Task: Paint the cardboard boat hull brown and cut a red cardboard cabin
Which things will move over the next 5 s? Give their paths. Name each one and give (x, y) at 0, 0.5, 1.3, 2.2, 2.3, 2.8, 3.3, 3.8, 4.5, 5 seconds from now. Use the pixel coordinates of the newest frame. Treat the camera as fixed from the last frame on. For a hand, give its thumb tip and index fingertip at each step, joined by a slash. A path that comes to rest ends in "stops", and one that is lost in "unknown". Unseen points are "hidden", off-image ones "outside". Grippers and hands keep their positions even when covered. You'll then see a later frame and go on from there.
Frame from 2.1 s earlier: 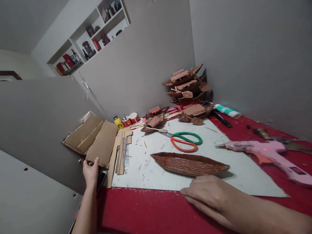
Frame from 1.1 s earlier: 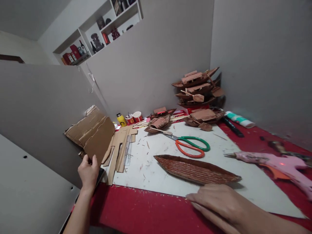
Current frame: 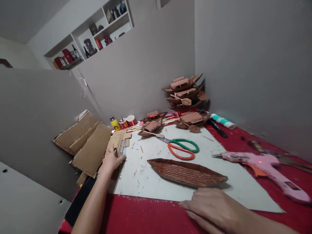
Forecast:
L-shaped cardboard piece: (116, 141) (115, 153) (166, 161) (175, 164) (175, 163) (177, 163) (180, 156) (181, 155) (181, 157) (183, 154)
clear plastic ruler: (115, 154) (110, 150) (143, 170) (111, 163) (110, 163) hidden hidden hidden (117, 169) (117, 169)
long cardboard strip: (110, 164) (104, 166) (130, 173) (106, 166) (104, 166) (107, 177) (109, 168) (112, 158) (112, 171) (112, 171)
left hand: (123, 155)/(113, 145) (110, 149)/(109, 148) (137, 170)/(132, 153) (106, 166)/(103, 158) (105, 169)/(104, 162) (117, 152)/(114, 150) unknown
right hand: (193, 212)/(186, 215) (197, 212)/(191, 218) (187, 174)/(176, 173) (187, 171)/(189, 176) (187, 171)/(189, 175) (189, 169)/(192, 178) (192, 160)/(194, 176) (192, 161)/(193, 179) (193, 164)/(195, 182) (194, 159)/(194, 179)

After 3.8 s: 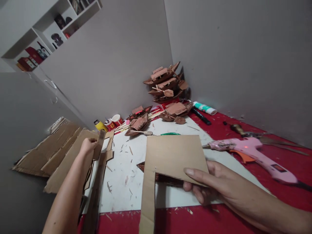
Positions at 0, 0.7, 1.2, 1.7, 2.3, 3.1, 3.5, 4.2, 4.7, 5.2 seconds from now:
L-shaped cardboard piece: (168, 161) (169, 163) (170, 159) (171, 159) (173, 159) (172, 160) (171, 163) (146, 181) (98, 181) (98, 181)
long cardboard strip: (97, 172) (86, 228) stops
red-backed cardboard piece: hidden hidden hidden (93, 147) (89, 143) (92, 145) (85, 141) (75, 183) (87, 209) (138, 163)
left hand: (100, 141)/(98, 140) (97, 149)/(95, 148) (104, 147)/(102, 144) (93, 147)/(91, 144) (85, 143)/(82, 141) (88, 143)/(86, 141) (79, 145)/(78, 142) (72, 209)/(72, 210) outside (119, 190)/(106, 166)
right hand: (181, 167)/(186, 186) (183, 171)/(188, 189) (183, 164)/(186, 184) (182, 165)/(186, 184) (182, 166)/(188, 186) (184, 168)/(189, 189) (180, 169)/(186, 189) (154, 199)/(162, 205) (123, 182)/(122, 195) (153, 173)/(152, 173)

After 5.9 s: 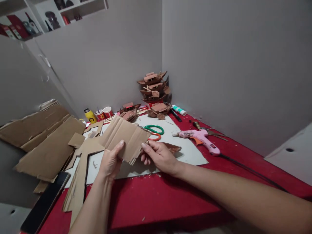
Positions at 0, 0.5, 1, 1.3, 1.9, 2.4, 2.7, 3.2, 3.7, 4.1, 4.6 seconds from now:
red-backed cardboard piece: (125, 139) (111, 136) (121, 136) (125, 136) (135, 144) (140, 139) (148, 151) (148, 159) (151, 156) (153, 152) (151, 150)
left hand: (126, 142)/(124, 135) (119, 140)/(118, 137) (130, 145)/(123, 132) (131, 145)/(127, 134) (131, 145)/(129, 137) (137, 147)/(127, 129) (144, 152)/(135, 133) (146, 159)/(141, 138) (146, 160)/(145, 143) (146, 161)/(144, 142) (134, 149)/(135, 141)
right hand: (142, 143)/(142, 153) outside/(126, 214) (145, 139)/(145, 130) (147, 136)/(149, 143) (151, 128)/(146, 126) (160, 125)/(150, 116) (155, 138)/(145, 133) (153, 145)/(146, 139) (155, 145)/(145, 139) (155, 142)/(146, 136) (161, 145)/(153, 141)

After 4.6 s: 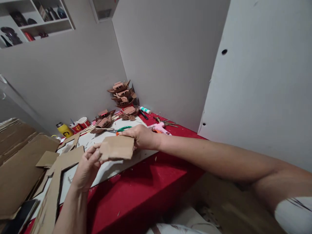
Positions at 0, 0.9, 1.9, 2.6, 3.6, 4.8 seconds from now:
red-backed cardboard piece: (117, 148) (74, 140) (78, 145) (122, 177) (114, 204) outside
green and orange scissors: (121, 130) (121, 135) (129, 127) (140, 134) (147, 174) outside
left hand: (99, 151)/(102, 144) (78, 146)/(73, 157) (75, 150)/(72, 146) (112, 172)/(112, 161) outside/(96, 224) outside
right hand: (125, 142)/(119, 141) (117, 129)/(117, 128) (129, 130)/(131, 128) (131, 157)/(139, 145) (132, 204)/(139, 185) outside

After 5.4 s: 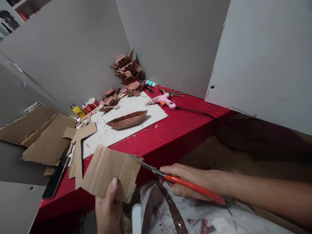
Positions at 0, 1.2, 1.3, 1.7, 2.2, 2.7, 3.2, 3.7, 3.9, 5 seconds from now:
red-backed cardboard piece: (112, 174) (125, 177) (125, 177) (132, 181) (136, 183) (138, 186) (140, 203) (129, 218) (138, 211) (102, 174)
green and orange scissors: (167, 176) (171, 178) (171, 178) (170, 176) (171, 177) (170, 179) (168, 183) (149, 175) (133, 169) (164, 174)
left hand: (111, 177)/(101, 168) (126, 181)/(116, 169) (121, 180)/(112, 169) (124, 179)/(114, 169) (128, 179)/(118, 169) (133, 183)/(122, 172) (132, 196)/(124, 180) (124, 209)/(125, 191) (125, 186)/(130, 180) (101, 177)/(88, 168)
right hand: (168, 196)/(172, 188) (167, 191)/(182, 189) (167, 192)/(182, 190) (166, 191)/(179, 187) (166, 191)/(178, 191) (166, 192)/(179, 191) (164, 197)/(179, 196) (149, 195)/(159, 185) (140, 194)/(139, 177) (164, 191)/(168, 182)

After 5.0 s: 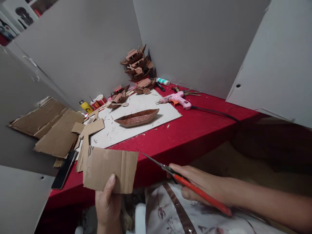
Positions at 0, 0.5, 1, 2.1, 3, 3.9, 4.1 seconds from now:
red-backed cardboard piece: (111, 170) (120, 169) (121, 169) (135, 180) (143, 193) outside (75, 221)
green and orange scissors: (176, 176) (176, 177) hidden (176, 181) (176, 190) (134, 217) (125, 176)
left hand: (110, 173)/(97, 163) (118, 173)/(106, 158) (122, 173)/(108, 158) (124, 173)/(115, 163) (132, 185)/(125, 175) outside (60, 220)/(67, 205)

